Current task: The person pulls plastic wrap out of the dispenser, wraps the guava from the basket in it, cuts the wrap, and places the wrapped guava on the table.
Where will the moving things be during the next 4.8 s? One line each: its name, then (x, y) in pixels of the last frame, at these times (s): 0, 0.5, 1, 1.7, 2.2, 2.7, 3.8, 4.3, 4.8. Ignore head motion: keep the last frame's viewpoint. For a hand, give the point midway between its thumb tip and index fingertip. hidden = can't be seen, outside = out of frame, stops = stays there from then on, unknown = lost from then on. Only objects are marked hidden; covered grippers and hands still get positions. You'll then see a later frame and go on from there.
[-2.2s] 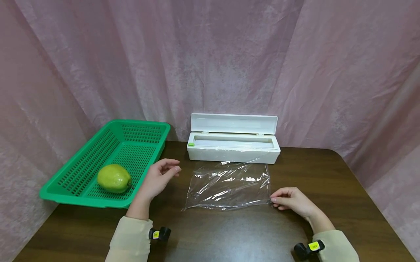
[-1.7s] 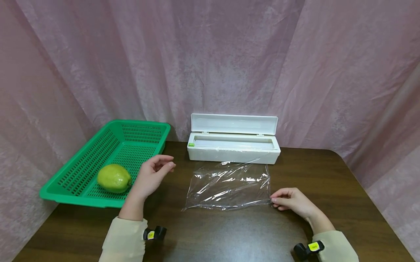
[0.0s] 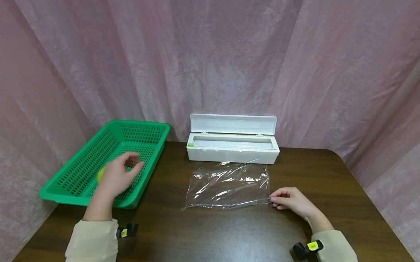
green guava: (110, 178) (110, 178) (110, 178) (116, 178) (117, 177) (118, 177) (120, 169) (116, 166) (117, 162)
left hand: (141, 159) (133, 162) (128, 164) (125, 170) (123, 174) (123, 174) (126, 165) (119, 161) (120, 158)

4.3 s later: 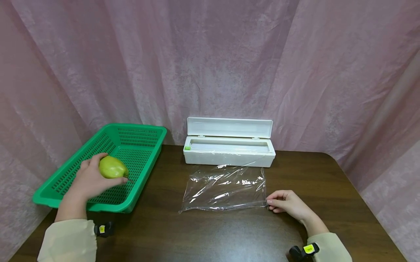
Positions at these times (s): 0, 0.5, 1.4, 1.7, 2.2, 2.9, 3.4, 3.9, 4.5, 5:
green guava: (112, 169) (113, 165) (133, 161) (139, 161) (149, 161) (160, 163) (167, 164) (174, 166) (182, 169) (189, 172)
left hand: (116, 164) (116, 160) (136, 157) (141, 158) (152, 159) (163, 161) (170, 162) (178, 165) (186, 168) (192, 170)

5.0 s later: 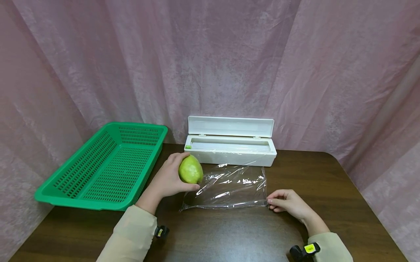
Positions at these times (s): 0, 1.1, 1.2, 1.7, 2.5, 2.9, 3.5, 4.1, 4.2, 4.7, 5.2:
green guava: (190, 171) (205, 175) (208, 175) (217, 176) (223, 180) (224, 180) (226, 182) (231, 180) stops
clear plastic wrap sheet: (226, 187) (228, 187) (229, 188) (235, 187) (238, 188) (240, 188) hidden hidden hidden (239, 195) (238, 195)
left hand: (193, 169) (209, 173) (212, 174) (221, 177) (226, 180) (226, 179) (222, 181) (228, 181) (229, 180) stops

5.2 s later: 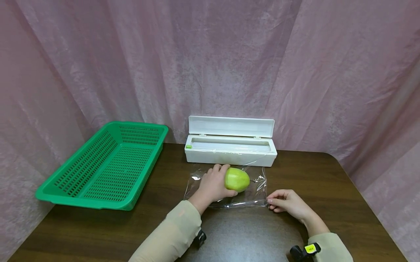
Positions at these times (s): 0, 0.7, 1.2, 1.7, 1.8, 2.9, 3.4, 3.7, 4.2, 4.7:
clear plastic wrap sheet: (238, 195) (237, 195) (231, 195) (230, 195) (230, 194) (230, 193) (230, 193) (230, 190) (230, 186) (230, 186)
left hand: (231, 179) (227, 179) (217, 183) (204, 199) (201, 202) (192, 200) (191, 197) (192, 193) (193, 188) (195, 186)
right hand: (265, 200) (265, 200) (266, 200) (266, 200) (265, 200) (265, 200) (268, 199) (268, 196) (267, 190) (264, 180)

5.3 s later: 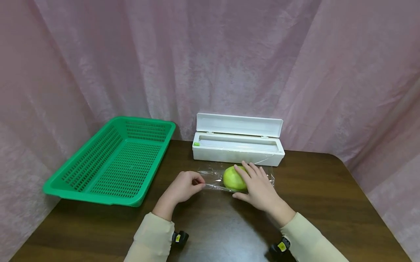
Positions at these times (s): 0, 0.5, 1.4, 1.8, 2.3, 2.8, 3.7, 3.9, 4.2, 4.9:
clear plastic wrap sheet: (228, 183) (228, 181) (236, 181) (241, 181) (240, 179) (239, 176) (240, 174) (240, 174) (240, 173) (239, 169)
left hand: (203, 185) (204, 184) (225, 180) (237, 184) (235, 179) (234, 176) stops
right hand: (232, 180) (236, 175) (237, 171) (238, 169) (238, 165) (240, 168) (239, 173) stops

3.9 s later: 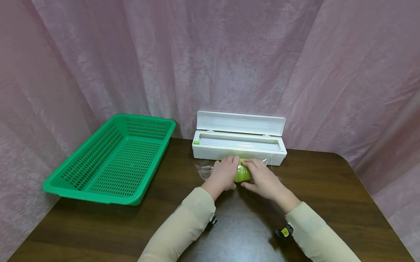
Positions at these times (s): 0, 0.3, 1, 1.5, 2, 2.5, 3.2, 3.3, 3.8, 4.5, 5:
clear plastic wrap sheet: (240, 173) (240, 172) (240, 168) (237, 165) (240, 167) (244, 166) (242, 165) stops
left hand: (234, 175) (235, 173) (236, 173) (234, 165) (237, 172) (238, 170) (239, 168) (239, 168) (238, 171) (237, 176) (237, 178)

